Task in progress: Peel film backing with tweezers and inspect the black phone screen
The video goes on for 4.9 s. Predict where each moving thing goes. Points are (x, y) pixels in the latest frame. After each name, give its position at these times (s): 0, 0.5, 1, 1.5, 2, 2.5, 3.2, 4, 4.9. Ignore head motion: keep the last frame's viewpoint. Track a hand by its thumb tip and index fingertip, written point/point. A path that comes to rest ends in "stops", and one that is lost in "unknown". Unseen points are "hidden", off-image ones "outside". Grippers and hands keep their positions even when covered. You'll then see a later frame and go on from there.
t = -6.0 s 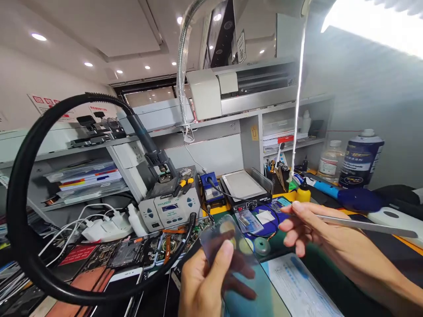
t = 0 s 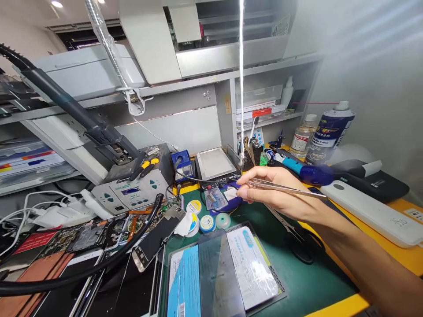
metal tweezers: (286, 188) (278, 204) (265, 228) (269, 237) (272, 211) (257, 220) (266, 179) (258, 195) (259, 194)
right hand: (239, 192)/(238, 188) (232, 212)/(232, 209) (245, 231)/(238, 231) (253, 230)/(238, 230) (259, 207)/(251, 210) (243, 213)/(245, 214) (242, 191)/(250, 204) (248, 211)/(245, 210) (247, 208)/(246, 209)

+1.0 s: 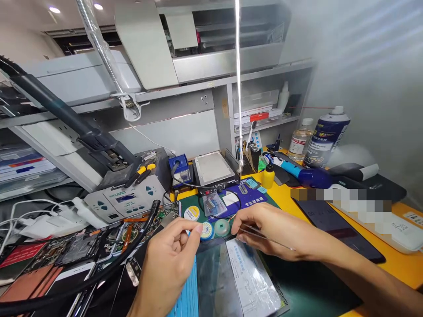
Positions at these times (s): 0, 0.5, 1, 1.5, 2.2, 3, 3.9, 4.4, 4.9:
metal tweezers: (266, 237) (271, 246) (273, 219) (258, 227) (266, 185) (258, 202) (259, 201) (256, 195) (253, 200)
left hand: (202, 227)/(202, 231) (200, 235)/(201, 240) (196, 238)/(199, 240) (202, 238)/(204, 246) (214, 226)/(215, 241) (202, 228)/(203, 237) (204, 232)/(206, 243) (209, 230)/(212, 245) (206, 230)/(208, 246)
right hand: (245, 240)/(238, 240) (253, 239)/(239, 239) (259, 214)/(251, 217) (243, 221)/(245, 221) (241, 198)/(250, 211) (248, 218)/(245, 217) (247, 216)/(246, 216) (236, 211)/(238, 211) (232, 215)/(235, 214)

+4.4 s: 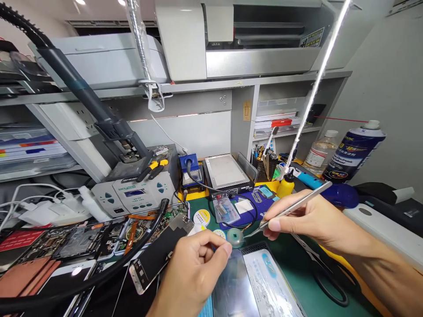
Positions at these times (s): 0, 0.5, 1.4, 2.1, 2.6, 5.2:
metal tweezers: (291, 209) (287, 214) (233, 207) (253, 202) (255, 205) hidden
left hand: (232, 242)/(231, 259) (230, 242)/(228, 260) (184, 216)/(185, 224) (199, 229)/(200, 240) (206, 228)/(207, 244) unknown
right hand: (267, 224)/(265, 223) (263, 228)/(262, 226) (214, 215)/(217, 217) (226, 214)/(228, 216) (228, 216)/(231, 222) unknown

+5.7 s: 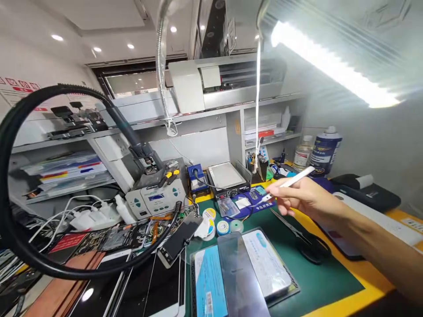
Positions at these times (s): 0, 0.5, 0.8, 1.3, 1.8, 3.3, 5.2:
metal tweezers: (288, 184) (261, 208) (252, 218) (260, 196) (263, 213) (234, 205) (234, 210)
right hand: (266, 189)/(268, 196) (258, 223)/(261, 227) (248, 235)/(252, 237) (250, 212)/(254, 219) (261, 229)/(272, 233) (230, 223)/(232, 231) (224, 228)/(244, 239)

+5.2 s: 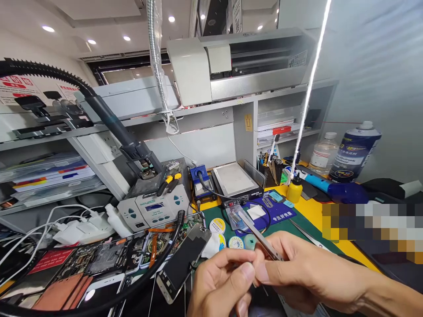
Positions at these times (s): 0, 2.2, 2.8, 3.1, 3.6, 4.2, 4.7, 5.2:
metal tweezers: (259, 237) (268, 231) (263, 232) (264, 231) (265, 230) (265, 229) stops
tiny thin adhesive strip: hidden (251, 266) (249, 260) (248, 265) (249, 260) (245, 259) stops
left hand: (254, 264)/(257, 259) (248, 257)/(244, 282) (242, 257)/(245, 271) (244, 255)/(242, 282) (249, 253)/(244, 279) (239, 251)/(239, 275) (239, 251)/(237, 277) (245, 255)/(245, 277)
right hand: (252, 272)/(278, 283) (255, 265)/(274, 282) (252, 256)/(272, 274) (251, 262)/(274, 280) (248, 253)/(271, 274) (246, 256)/(270, 275) (248, 258)/(271, 274) (244, 245)/(263, 271)

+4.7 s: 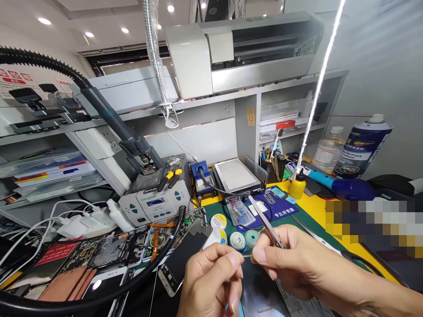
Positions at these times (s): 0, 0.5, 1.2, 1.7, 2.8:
metal tweezers: (268, 226) (271, 225) (272, 232) (274, 228) (259, 232)
tiny thin adhesive strip: (247, 256) (248, 253) (242, 250) (245, 247) hidden
left hand: (241, 247)/(238, 273) (247, 252)/(247, 273) (249, 248)/(250, 272) (252, 245)/(258, 275) (245, 264)/(231, 272)
right hand: (249, 254)/(273, 270) (246, 241)/(265, 268) (243, 256)/(250, 281) (244, 249)/(256, 268) (252, 258)/(272, 267)

